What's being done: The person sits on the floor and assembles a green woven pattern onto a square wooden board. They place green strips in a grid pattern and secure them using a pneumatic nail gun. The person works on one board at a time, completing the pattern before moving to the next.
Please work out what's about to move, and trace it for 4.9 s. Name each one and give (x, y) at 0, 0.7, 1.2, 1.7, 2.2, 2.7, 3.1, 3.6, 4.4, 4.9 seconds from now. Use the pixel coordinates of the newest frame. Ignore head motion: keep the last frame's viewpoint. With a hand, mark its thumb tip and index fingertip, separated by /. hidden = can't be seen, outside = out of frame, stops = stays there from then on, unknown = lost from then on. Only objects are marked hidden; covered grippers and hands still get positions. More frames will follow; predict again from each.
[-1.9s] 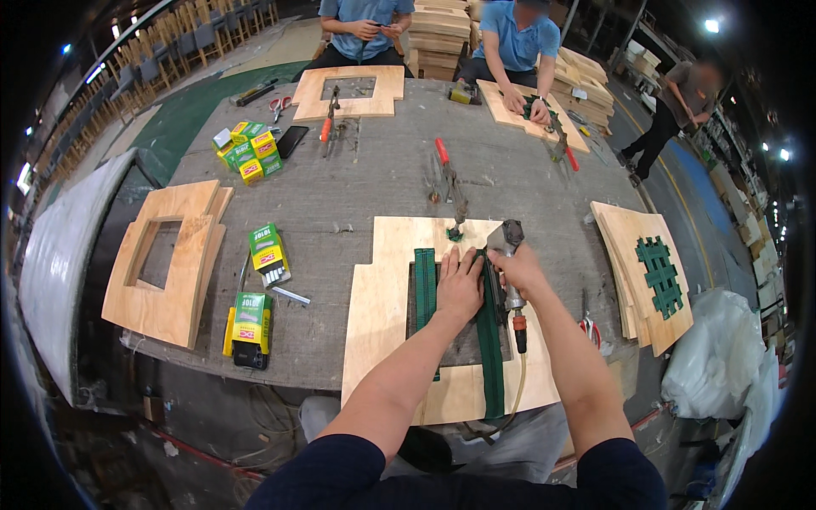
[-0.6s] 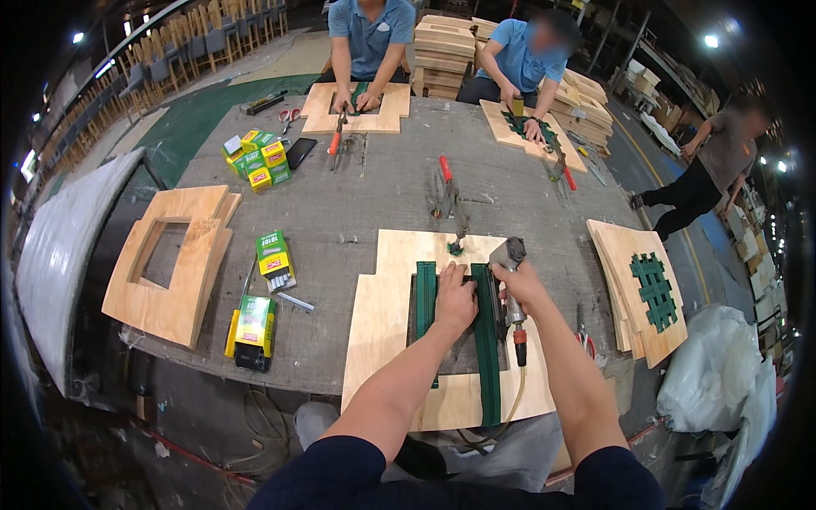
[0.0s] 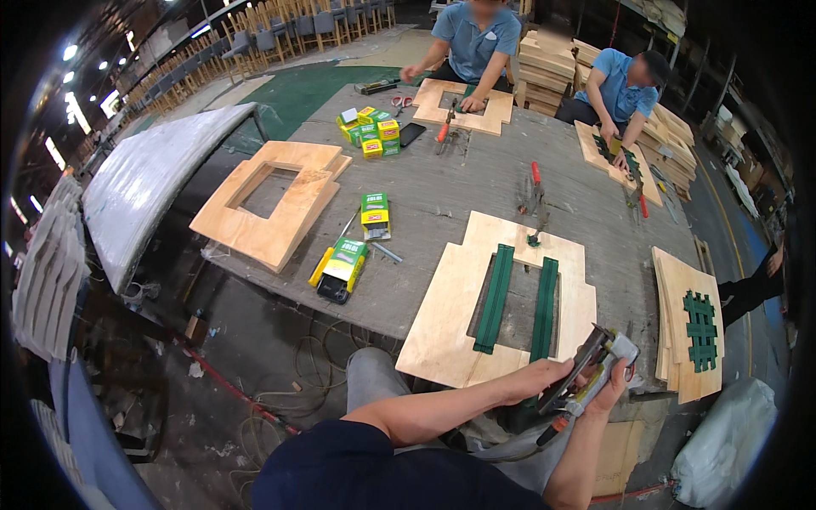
pneumatic staple gun: (594, 370) (619, 439) (599, 429) (602, 403) (611, 416) (608, 412) (590, 414) (615, 358) (560, 264) (561, 265)
strip of metal staples: (388, 252) (388, 252) (395, 252) (580, 382) hidden hidden hidden hidden hidden hidden
left hand: (575, 360)/(579, 382) (457, 312)/(460, 297) (389, 249)/(389, 244) (556, 389)/(569, 373) (591, 431)/(611, 411) (541, 466)/(555, 422) (571, 442)/(575, 409) (547, 371)/(554, 337) (531, 404)/(541, 383) (532, 401)/(540, 381)
right hand: (628, 357)/(597, 342) (653, 419)/(634, 413) (627, 406)/(610, 408) (641, 405)/(619, 364) (640, 418)/(622, 377) (644, 415)/(627, 376) (618, 427)/(600, 380) (648, 350)/(626, 326) (543, 243)/(550, 250) (544, 245)/(549, 252)

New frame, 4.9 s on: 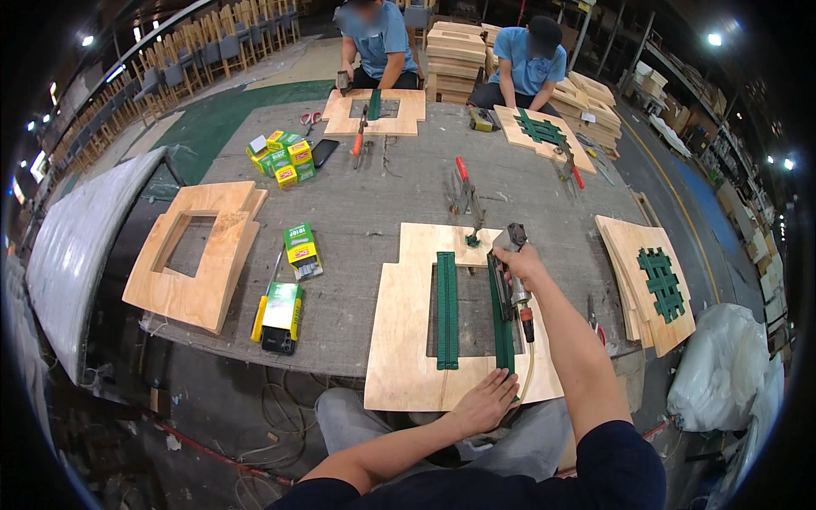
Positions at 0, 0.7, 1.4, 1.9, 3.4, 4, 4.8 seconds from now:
pneumatic staple gun: (513, 264) (513, 263) (544, 283) stops
long green webbing strap: (502, 326) (499, 323) (507, 326) (502, 345) (503, 353) (496, 348) (497, 340)
left hand: (514, 404)/(516, 382) (513, 404)/(516, 381) (513, 411)/(519, 392) (514, 446)/(521, 429) (488, 401)/(521, 386) (489, 415)/(522, 403) (505, 401)/(501, 400)
right hand: (492, 248)/(498, 254) (495, 252)/(503, 256) (539, 262)/(548, 270) (504, 371)/(493, 386) (502, 421)/(495, 434) (492, 419)/(491, 433) (517, 408)/(521, 410)

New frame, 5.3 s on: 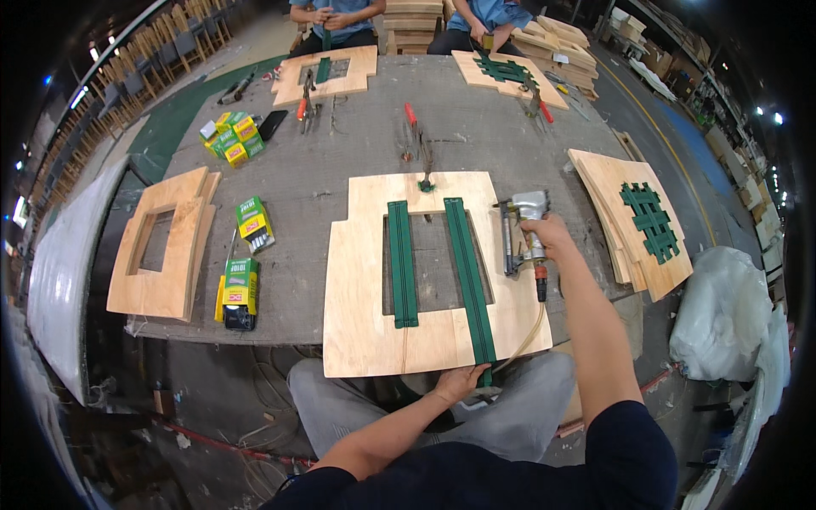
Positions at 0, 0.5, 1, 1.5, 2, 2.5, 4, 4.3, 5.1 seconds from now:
pneumatic staple gun: (525, 229) (522, 336) (507, 344) (519, 341) (515, 337) (506, 337) (535, 263) stops
long green webbing strap: (473, 291) (482, 294) (480, 286) (478, 292) (471, 290) (471, 291) (470, 332) (470, 314) (450, 310)
red-handled scissors: (575, 272) (575, 272) (575, 272) (575, 272) (575, 272) (575, 272) (572, 266) (581, 271) (502, 318)
left hand: (489, 366)/(488, 357) (493, 362)/(493, 354) (493, 362)/(492, 350) (493, 362)/(492, 360) (477, 267)/(484, 279) (475, 268)/(481, 278) (466, 338)/(471, 344) (472, 288)/(478, 300) (457, 280)/(458, 291)
right hand: (523, 222)/(528, 221) (508, 325)/(511, 322) (487, 338)/(492, 330) (505, 330)/(512, 326) (498, 327)/(505, 318) (486, 330)/(494, 324) (561, 273)/(575, 261) (578, 287)/(585, 263) (510, 333)/(510, 305)

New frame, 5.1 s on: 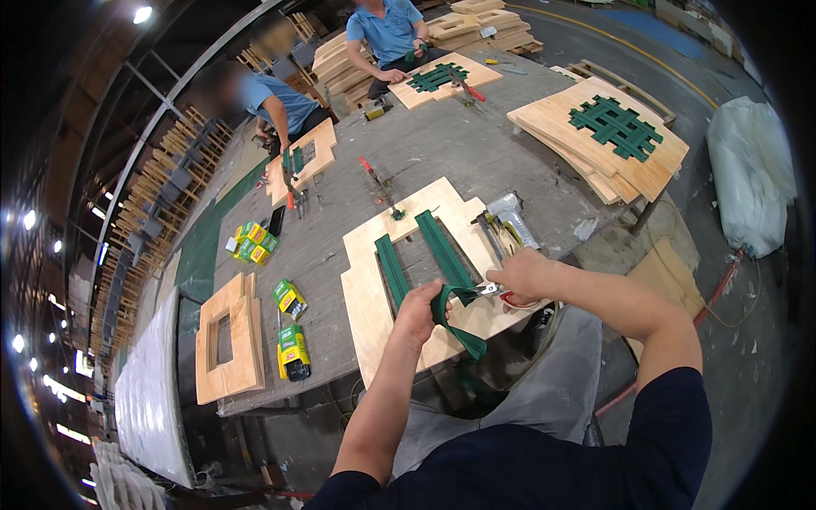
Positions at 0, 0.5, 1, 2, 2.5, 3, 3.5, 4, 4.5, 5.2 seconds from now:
pneumatic staple gun: (507, 228) (507, 228) (507, 228) (507, 228) (507, 228) (507, 228) (507, 228) (507, 228) (514, 233) (418, 217)
long green webbing strap: (442, 303) (434, 308) (390, 337) (453, 351) (444, 359) (446, 343) (446, 297) (447, 295) (445, 291) (444, 288)
red-handled scissors: (498, 292) (492, 296) (566, 206) stops
left hand: (437, 277)/(445, 286) (422, 278)/(434, 284) (361, 328)/(356, 307) (455, 363)/(457, 348) (439, 346)/(442, 350) (437, 330)/(434, 324) (404, 260)/(398, 250) (413, 246)/(405, 230) stops
right hand: (510, 302)/(502, 278) (502, 304)/(494, 283) (558, 205)/(560, 188) (455, 329)/(454, 333) (457, 351)/(453, 343) (452, 325)/(449, 318) (418, 228)/(418, 227) (413, 222)/(414, 218) (521, 234)/(526, 232) (415, 212)/(427, 212)

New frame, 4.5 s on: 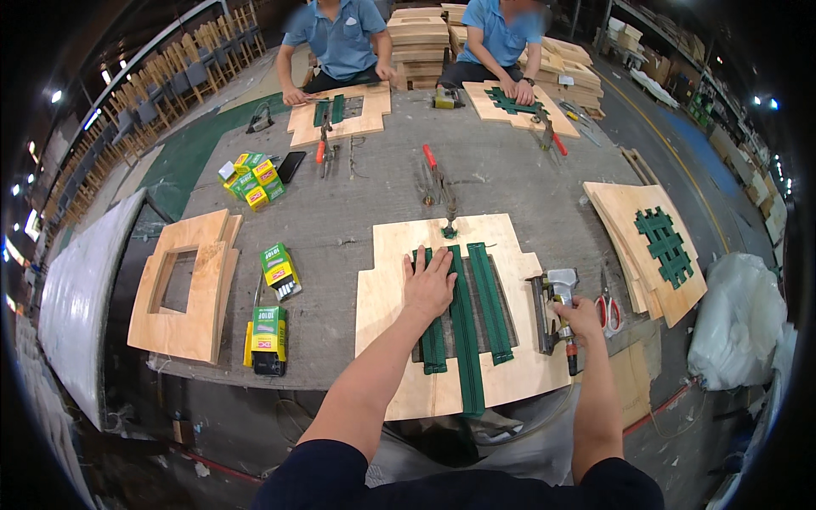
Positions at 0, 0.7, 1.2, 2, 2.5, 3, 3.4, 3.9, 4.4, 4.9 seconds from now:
pneumatic staple gun: (557, 307) (492, 258) (469, 254) (466, 260) (473, 262) (527, 268) (536, 279) (536, 287) stops
long green webbing strap: (465, 334) (467, 330) (468, 332) (472, 334) (459, 327) (476, 338) (473, 364) (468, 349) (465, 340) (464, 354)
left hand: (455, 274)/(449, 251) (456, 274)/(450, 251) (453, 279)/(450, 257) (454, 303)/(455, 291) (480, 398)/(484, 393) (483, 412)/(480, 407) (481, 439)/(472, 447) (459, 451)/(456, 450) (454, 401)/(483, 369) (454, 401)/(482, 380)
right hand: (556, 306)/(559, 305) (481, 245)/(488, 248) (454, 248)/(460, 247) (450, 254)/(457, 253) (455, 250)/(462, 247) (517, 244)/(515, 252) (534, 269)/(545, 272) (471, 371)/(462, 382) (472, 406)/(472, 409) (474, 423)/(476, 427)

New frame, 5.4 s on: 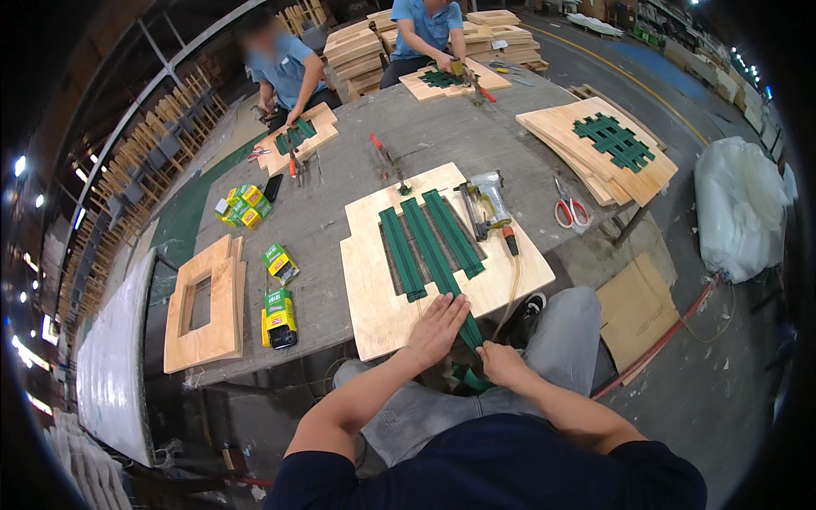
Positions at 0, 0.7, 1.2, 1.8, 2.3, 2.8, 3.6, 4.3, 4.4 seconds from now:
pneumatic staple gun: (487, 204) (487, 204) (494, 207) (497, 248) (465, 295) (454, 303) (474, 294) (457, 295) (454, 294)
long green webbing strap: (447, 280) (451, 280) (455, 281) (459, 276) (460, 269) (458, 268) (437, 275) stops
left hand: (455, 331)/(468, 305) (483, 331)/(487, 329) (489, 333)/(482, 314) (490, 326)/(482, 309) (490, 323)/(483, 308) (490, 325)/(483, 312) (429, 247)/(440, 264) (436, 243)/(448, 258) (435, 242)/(447, 257)
right hand: (477, 349)/(485, 355) (480, 349)/(482, 349) (504, 208)/(514, 209) (494, 226)/(509, 235) (466, 297)/(472, 295) (456, 305)/(461, 304) (465, 291)/(470, 291) (446, 299)/(454, 288) (444, 298)/(451, 287)

